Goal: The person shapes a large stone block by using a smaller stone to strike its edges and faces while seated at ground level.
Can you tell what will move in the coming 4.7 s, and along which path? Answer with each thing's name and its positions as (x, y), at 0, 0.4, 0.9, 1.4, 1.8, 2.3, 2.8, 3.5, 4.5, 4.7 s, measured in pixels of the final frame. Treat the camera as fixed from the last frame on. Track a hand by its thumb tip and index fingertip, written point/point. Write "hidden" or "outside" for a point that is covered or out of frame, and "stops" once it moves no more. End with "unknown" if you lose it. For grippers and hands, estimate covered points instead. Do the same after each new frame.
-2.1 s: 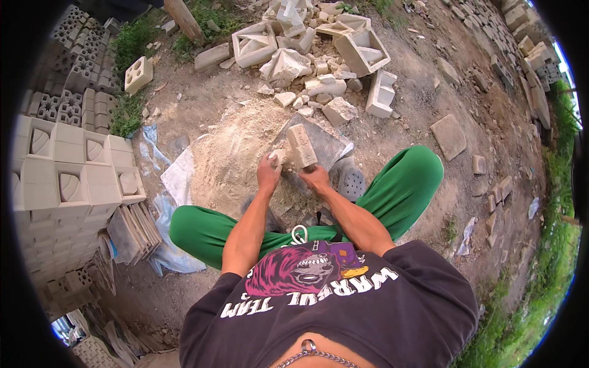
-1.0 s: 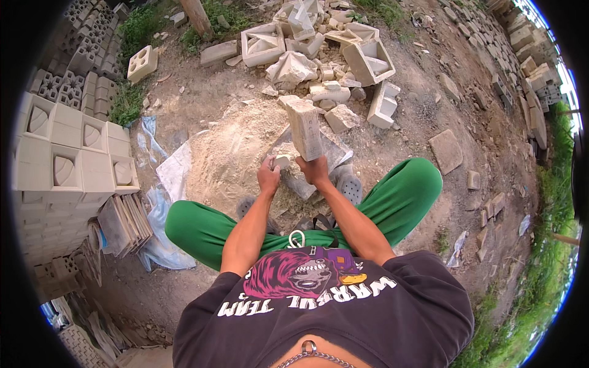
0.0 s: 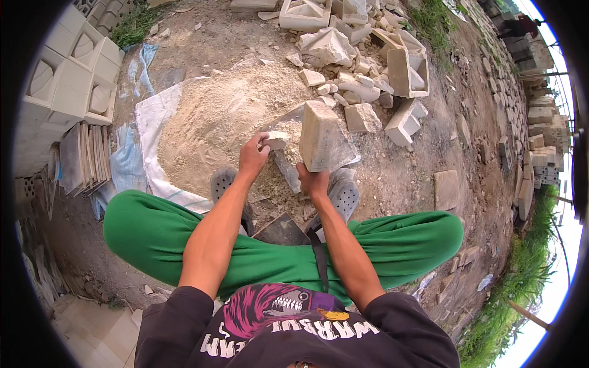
block-headed wooden mallet: (318, 140) (311, 128) (313, 133) (293, 141) (314, 131) (325, 136) (323, 137) (323, 139) (299, 138) (299, 129)
small pale stone chunk: (276, 140) (272, 141) (270, 144) (264, 141) (264, 136) (262, 139) stops
left hand: (266, 147)/(265, 135) (269, 152)/(263, 138) (275, 151)/(266, 138) (268, 149)/(252, 137) (268, 152)/(264, 137) (277, 155)/(277, 153) (277, 154)/(279, 153) (279, 157)/(281, 156) (265, 148)/(255, 126) (263, 149)/(253, 128)
right hand: (296, 166)/(302, 163) (297, 158)/(304, 154) (299, 162)/(305, 164) (291, 167)/(300, 165) (303, 160)/(307, 164) (310, 161)/(313, 167) (308, 161)/(311, 167) (308, 164)/(313, 168) (295, 164)/(301, 168) (294, 159)/(300, 163)

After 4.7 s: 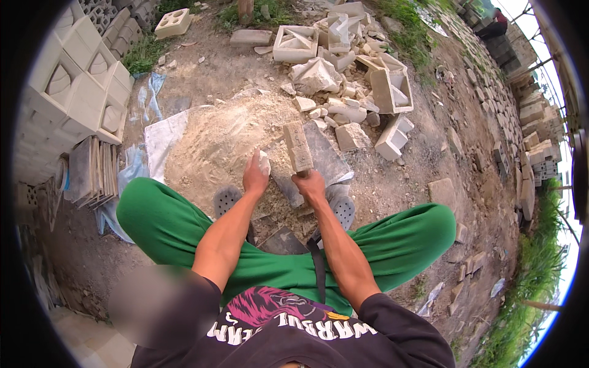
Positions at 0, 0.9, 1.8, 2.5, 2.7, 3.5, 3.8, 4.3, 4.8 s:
block-headed wooden mallet: (298, 149) (305, 148) (312, 152) (312, 155) (315, 157) (317, 158) (316, 157) (314, 157) (313, 150)
small pale stone chunk: (264, 163) (264, 160) (273, 155) (279, 159) (284, 158) (278, 151) (283, 156) (279, 158) (275, 149)
left hand: (265, 169)/(256, 149) (264, 170)/(255, 147) (275, 165)/(272, 150) (273, 169)/(270, 158) (278, 168)/(274, 155) (273, 155)/(267, 144) (277, 164)/(276, 147) (272, 160)/(270, 145) (283, 153)/(268, 145)

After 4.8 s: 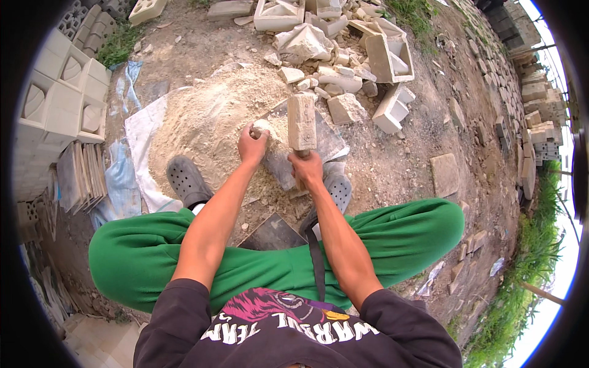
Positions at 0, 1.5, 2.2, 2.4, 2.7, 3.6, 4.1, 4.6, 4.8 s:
block-headed wooden mallet: (302, 126) (300, 119) (290, 131) (298, 130) (292, 127) (298, 136) (289, 136) (280, 149) (293, 139)
left hand: (269, 132)/(253, 123) (263, 134)/(255, 130) (260, 133)/(252, 129) (261, 133)/(253, 128) (259, 133)/(251, 130) (258, 132)/(249, 128) stops
right hand: (291, 156)/(294, 161) (280, 150)/(284, 152) (277, 160)/(279, 164) (277, 154)/(277, 158) (276, 157)/(278, 161) (277, 164)/(278, 168) (279, 167)/(283, 170) (277, 175)/(281, 178) (282, 173)/(285, 177)

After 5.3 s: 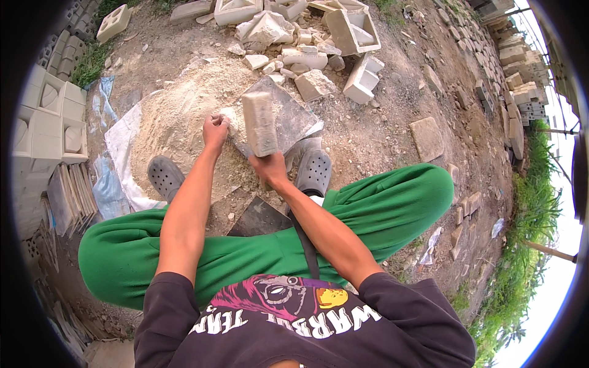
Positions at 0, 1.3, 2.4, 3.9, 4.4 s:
block-headed wooden mallet: (261, 126) (253, 136) (277, 112) (280, 124) (279, 124)
small pale stone chunk: (226, 116) (225, 120) (227, 116) (206, 123) (206, 123)
left hand: (226, 119)/(219, 117) (224, 118)/(217, 116) (226, 117)/(218, 106) (234, 128)/(238, 114) (239, 128)/(239, 121)
right hand: (251, 157)/(255, 158) (250, 165)/(256, 166) (268, 145)/(272, 147) (271, 153)/(274, 157) (270, 151)/(274, 156)

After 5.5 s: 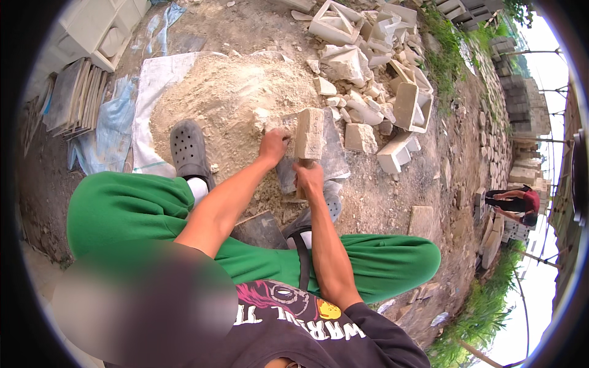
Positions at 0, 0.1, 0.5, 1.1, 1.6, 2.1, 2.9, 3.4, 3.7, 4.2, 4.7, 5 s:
block-headed wooden mallet: (310, 137) (313, 137) (312, 141) (313, 143) (301, 144) (311, 142) (307, 145) (316, 144) (317, 135) (299, 142) (323, 138) (322, 137)
left hand: (287, 139)/(288, 137) (287, 139)/(289, 137) (289, 139)/(289, 136) (290, 138)/(289, 133) (284, 142)/(283, 141) (288, 141)/(286, 140) (280, 124)/(283, 123) (286, 132)/(287, 130) (284, 119)/(286, 113) (267, 127)/(264, 115) (273, 156)/(269, 154) (282, 133)/(283, 127)

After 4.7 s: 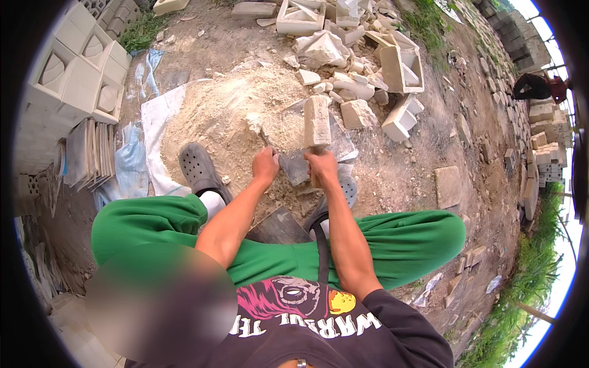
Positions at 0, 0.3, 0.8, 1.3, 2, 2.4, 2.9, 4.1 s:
block-headed wooden mallet: (318, 124) (315, 124) (300, 133) (313, 128) (308, 129) (307, 120) (303, 126) (303, 126)
small pale stone chunk: (254, 122) (254, 122) (252, 121) (257, 120) (280, 135) (282, 139) (280, 139) (278, 142)
left hand: (278, 155)/(274, 155) (278, 131)/(278, 126) (257, 127)/(245, 113) (269, 125)/(255, 110) (278, 144)/(271, 128) (278, 150)/(273, 134) stops
right hand: (306, 155)/(309, 159) (304, 154)/(306, 158) (294, 163)/(298, 162) (303, 157)/(307, 165) (295, 158)/(298, 163) (294, 151)/(296, 155) (294, 154)/(297, 160) (294, 158)/(296, 162)

